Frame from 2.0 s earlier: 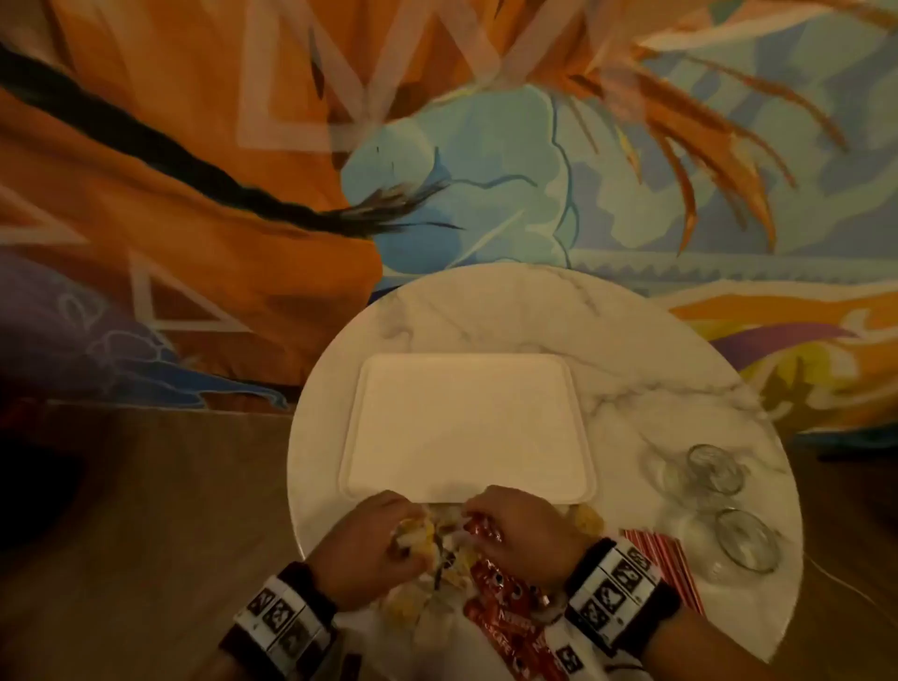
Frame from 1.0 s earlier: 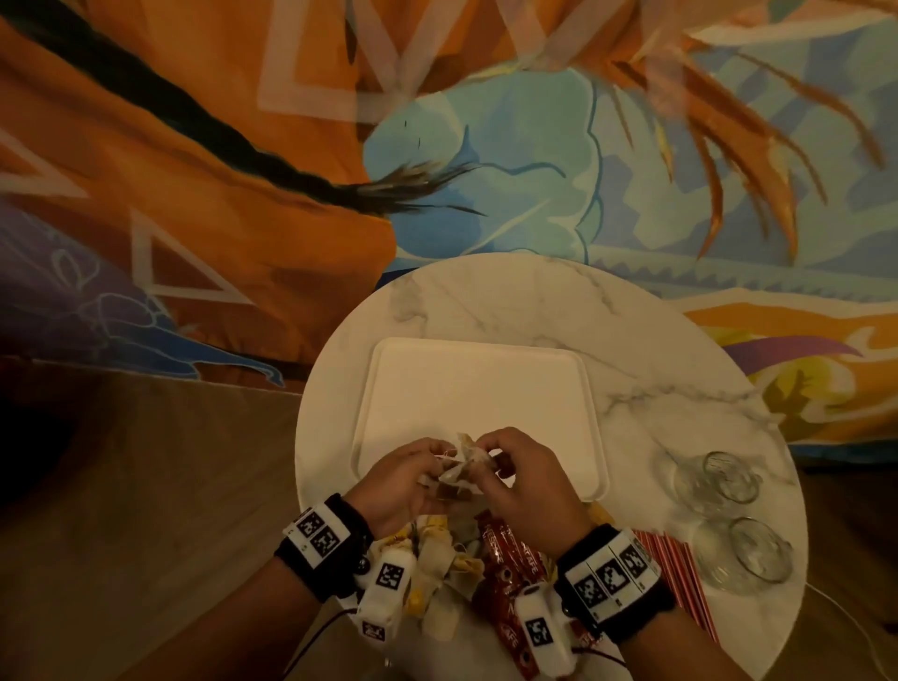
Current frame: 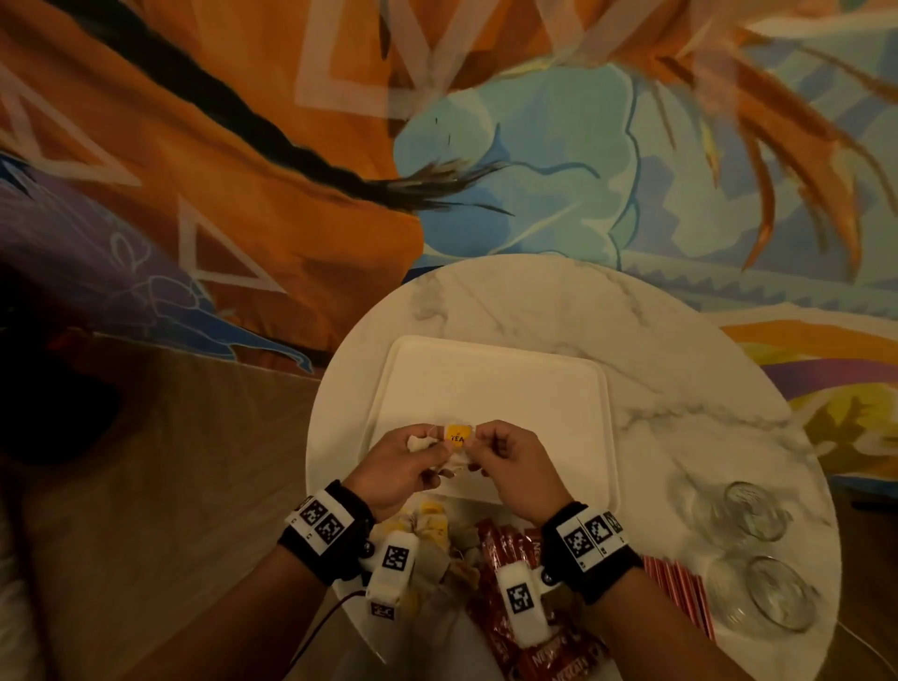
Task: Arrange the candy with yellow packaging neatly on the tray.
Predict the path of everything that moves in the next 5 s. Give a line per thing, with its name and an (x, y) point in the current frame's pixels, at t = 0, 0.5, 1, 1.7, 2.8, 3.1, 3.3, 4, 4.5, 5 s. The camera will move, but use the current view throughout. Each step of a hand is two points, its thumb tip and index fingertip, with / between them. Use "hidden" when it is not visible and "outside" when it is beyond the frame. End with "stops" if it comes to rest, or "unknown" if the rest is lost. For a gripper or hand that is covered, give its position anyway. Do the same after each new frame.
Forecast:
yellow-labelled white packet: (457, 440) (411, 346) (404, 340) stops
yellow-labelled white packet: hidden hidden hidden hidden hidden (382, 370) (376, 366) (410, 357) (425, 363) (452, 353)
left hand: (452, 445)/(459, 441) (371, 400)/(380, 385) (369, 381)/(373, 363) (400, 366)/(401, 349) (398, 360)/(407, 359) (374, 355)/(394, 353) (364, 344)/(392, 350) (386, 327)/(429, 345) (419, 362)/(427, 360) (415, 355)/(423, 345)
right hand: (470, 442)/(470, 450) (415, 346)/(421, 357) (406, 338)/(420, 344) (425, 373)/(420, 371) (429, 340)/(428, 345) (423, 340)/(426, 341) (423, 338)/(427, 337) (403, 352)/(401, 360) (433, 364)/(437, 352) (453, 349)/(453, 348)

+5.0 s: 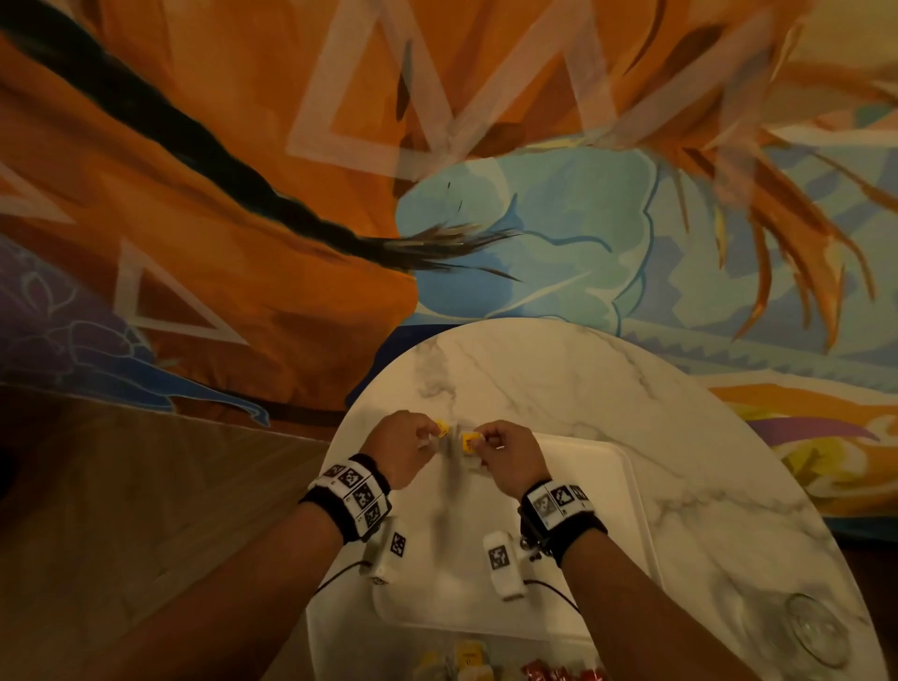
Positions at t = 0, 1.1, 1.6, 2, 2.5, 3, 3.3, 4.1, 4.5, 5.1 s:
yellow-labelled white packet: hidden hidden hidden hidden hidden hidden (506, 562) (466, 442) (405, 451) (413, 453)
left hand: (431, 448)/(438, 434) (431, 446)/(432, 442) (465, 624)/(467, 588) outside (486, 663)/(493, 658) (486, 565)/(511, 587) (489, 563)/(503, 562) (401, 497)/(415, 507) (375, 495)/(391, 489) (391, 477)/(404, 479)
right hand: (473, 440)/(474, 440) (461, 448)/(462, 445) (490, 591)/(482, 574) outside outside/(514, 661) (536, 627)/(533, 620) (503, 613)/(485, 590) (469, 442)/(464, 448) (405, 447)/(410, 444) (411, 481)/(418, 491)

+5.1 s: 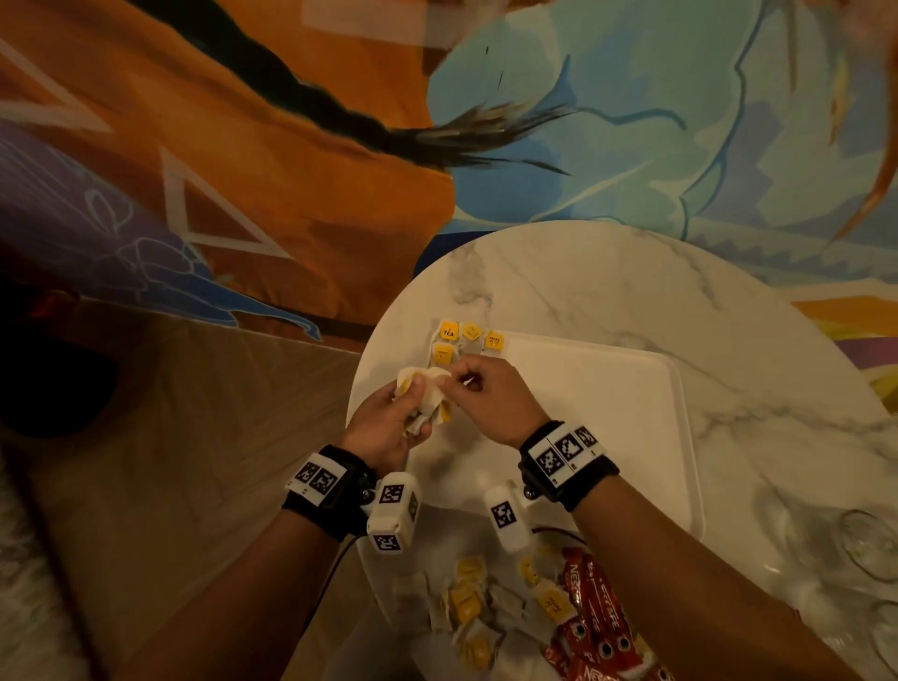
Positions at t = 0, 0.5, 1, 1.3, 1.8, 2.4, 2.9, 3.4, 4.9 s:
yellow-labelled white packet: hidden hidden (466, 404) (491, 389) (465, 381) (467, 358) (468, 349) stops
yellow-labelled white packet: hidden hidden hidden hidden hidden hidden hidden (477, 364) (492, 352)
left hand: (420, 375)/(434, 378) (466, 397)/(471, 386) (456, 388)/(461, 372) (442, 380)/(443, 369) (451, 383)/(461, 377) (420, 377)/(429, 379) (423, 388)/(436, 381) (432, 384)/(437, 380) (444, 393)/(452, 376)
right hand: (440, 379)/(447, 389) (472, 372)/(478, 398) (478, 385)/(475, 377) (497, 387)/(500, 391) (481, 391)/(468, 383) (473, 372)/(475, 369) (470, 352)/(480, 355) (476, 369)/(479, 374) (470, 381)/(472, 384)

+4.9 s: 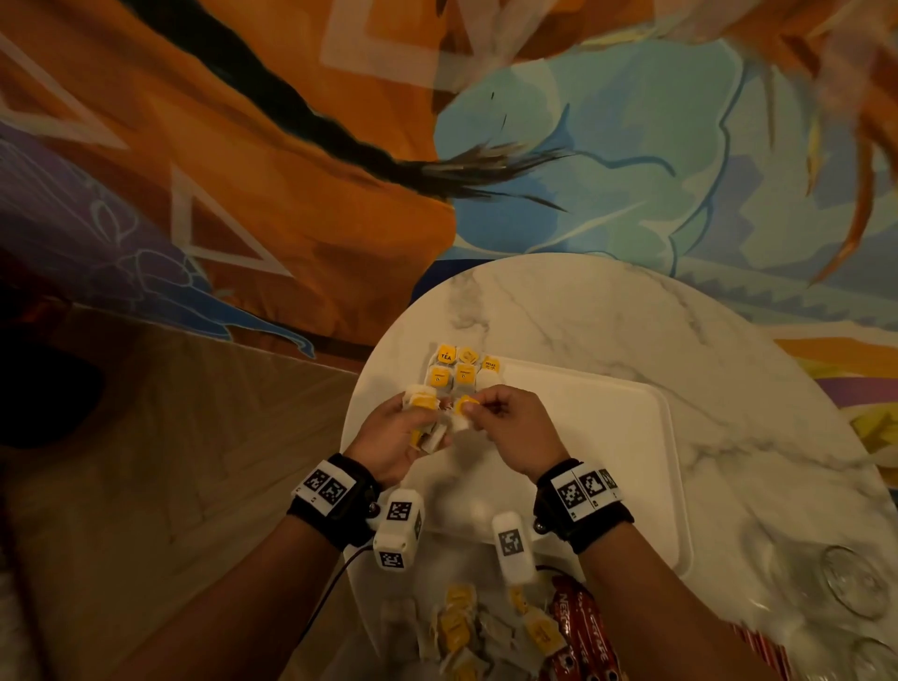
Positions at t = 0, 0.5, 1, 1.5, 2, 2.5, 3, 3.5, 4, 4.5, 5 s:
yellow-labelled white packet: (462, 409) (458, 400) (446, 421) (438, 394) hidden hidden hidden hidden hidden (437, 393) (437, 393)
yellow-labelled white packet: hidden hidden hidden hidden (424, 402) (455, 395) (493, 389) (462, 398) stops
yellow-labelled white packet: hidden hidden hidden hidden hidden (445, 429) (440, 399) (442, 396) (438, 403) (459, 410) (500, 402)
left hand: (441, 416)/(449, 399) (455, 411)/(443, 409) (438, 421)/(432, 413) (394, 397)/(420, 394) (421, 412)/(437, 408) (445, 420)/(461, 417) (431, 405)/(439, 413) (438, 414)/(441, 408) (448, 390)/(452, 405) (468, 422)/(474, 397) (437, 438)/(447, 402)
right hand: (467, 405)/(469, 408) (466, 407)/(465, 394) (442, 435)/(444, 436) (441, 405)/(448, 407) (435, 397)/(433, 409) (464, 399)/(463, 403) (491, 391)/(496, 398) (457, 405)/(471, 408) (464, 387)/(476, 386) (468, 414)/(473, 413) (509, 396)/(511, 395)

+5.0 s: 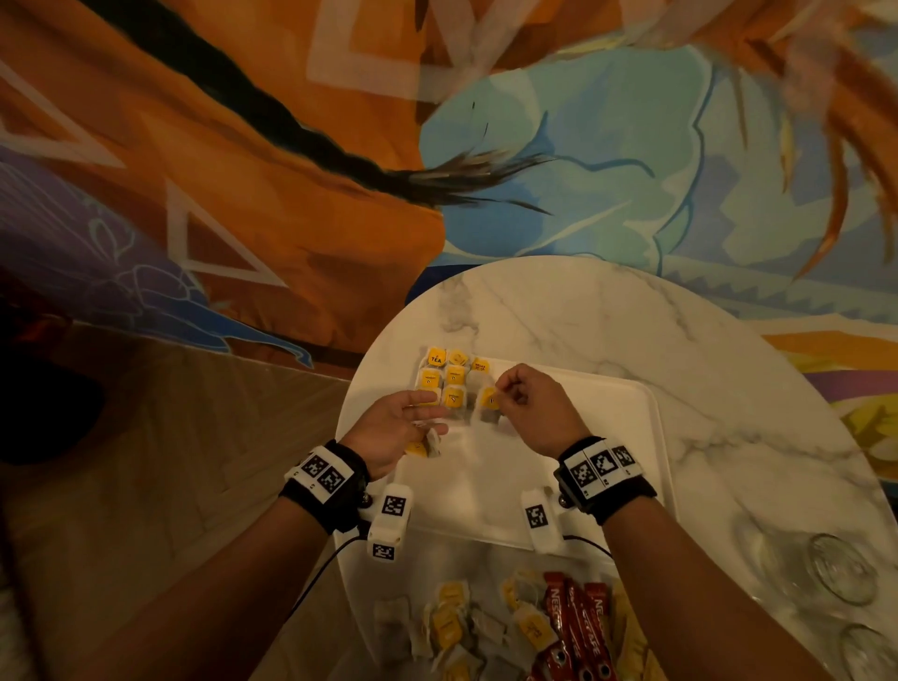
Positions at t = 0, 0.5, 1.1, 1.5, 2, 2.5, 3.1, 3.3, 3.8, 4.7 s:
yellow-labelled white packet: (420, 447) (423, 463) (426, 483) (445, 442) (442, 444) (425, 423) (425, 415) stops
left hand: (428, 439)/(436, 403) (438, 428)/(441, 404) (420, 442)/(430, 417) (441, 453)/(448, 434) (442, 445)/(440, 443) (422, 422)/(414, 419) (485, 541)/(480, 504) (490, 643)/(481, 580) (480, 613)/(486, 603) (510, 491)/(536, 513)
right hand: (497, 395)/(499, 394) (487, 396)/(484, 392) (436, 483)/(432, 486) (446, 446)/(449, 441) (462, 446)/(451, 440) (500, 468)/(493, 464) (515, 576)/(511, 537) (521, 644)/(516, 580) (513, 642)/(511, 626) (513, 536)/(510, 506)

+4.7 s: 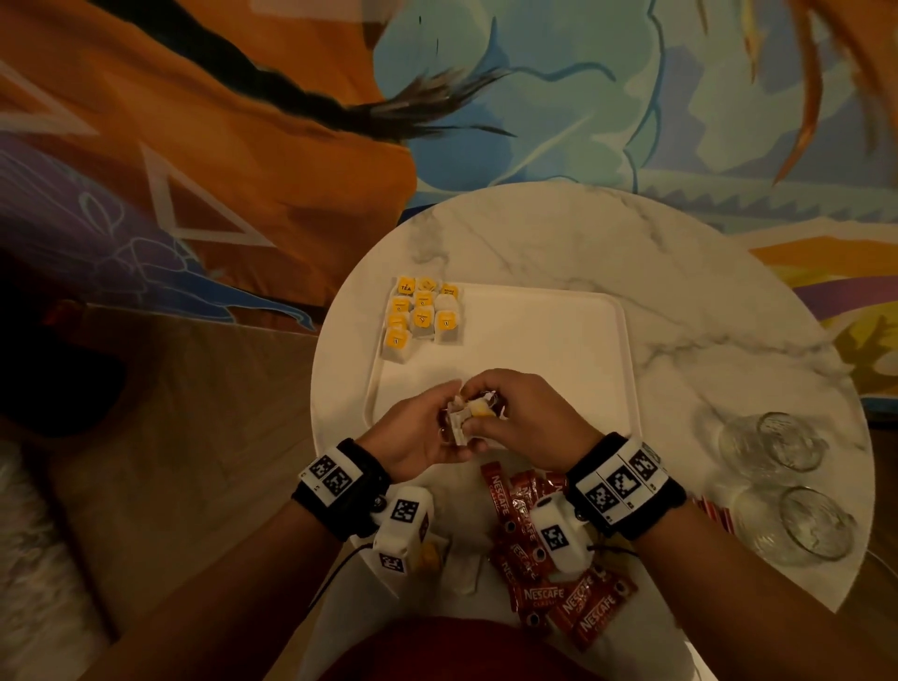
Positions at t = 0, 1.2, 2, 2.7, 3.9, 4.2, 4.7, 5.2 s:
yellow-labelled white packet: (477, 411) (462, 367) (431, 329) (419, 333) stops
yellow-labelled white packet: hidden (440, 406) (411, 384) (395, 356) (442, 337) stops
yellow-labelled white packet: hidden (420, 392) (390, 370) (375, 339) (409, 347) (412, 350) (397, 346) (400, 327)
left hand: (464, 387)/(491, 406) (432, 405)/(445, 381) (409, 359)/(415, 357) (394, 330)/(400, 330) (413, 354)/(421, 343) (417, 354)/(412, 353) (404, 352)/(405, 344) (400, 343)/(416, 331)
right hand: (466, 424)/(463, 399) (475, 347)/(464, 348) (437, 333)/(437, 339) (425, 333)/(431, 327) (445, 337)/(447, 330) (452, 350)/(451, 342) (445, 332)/(446, 329) (432, 326)/(431, 323)

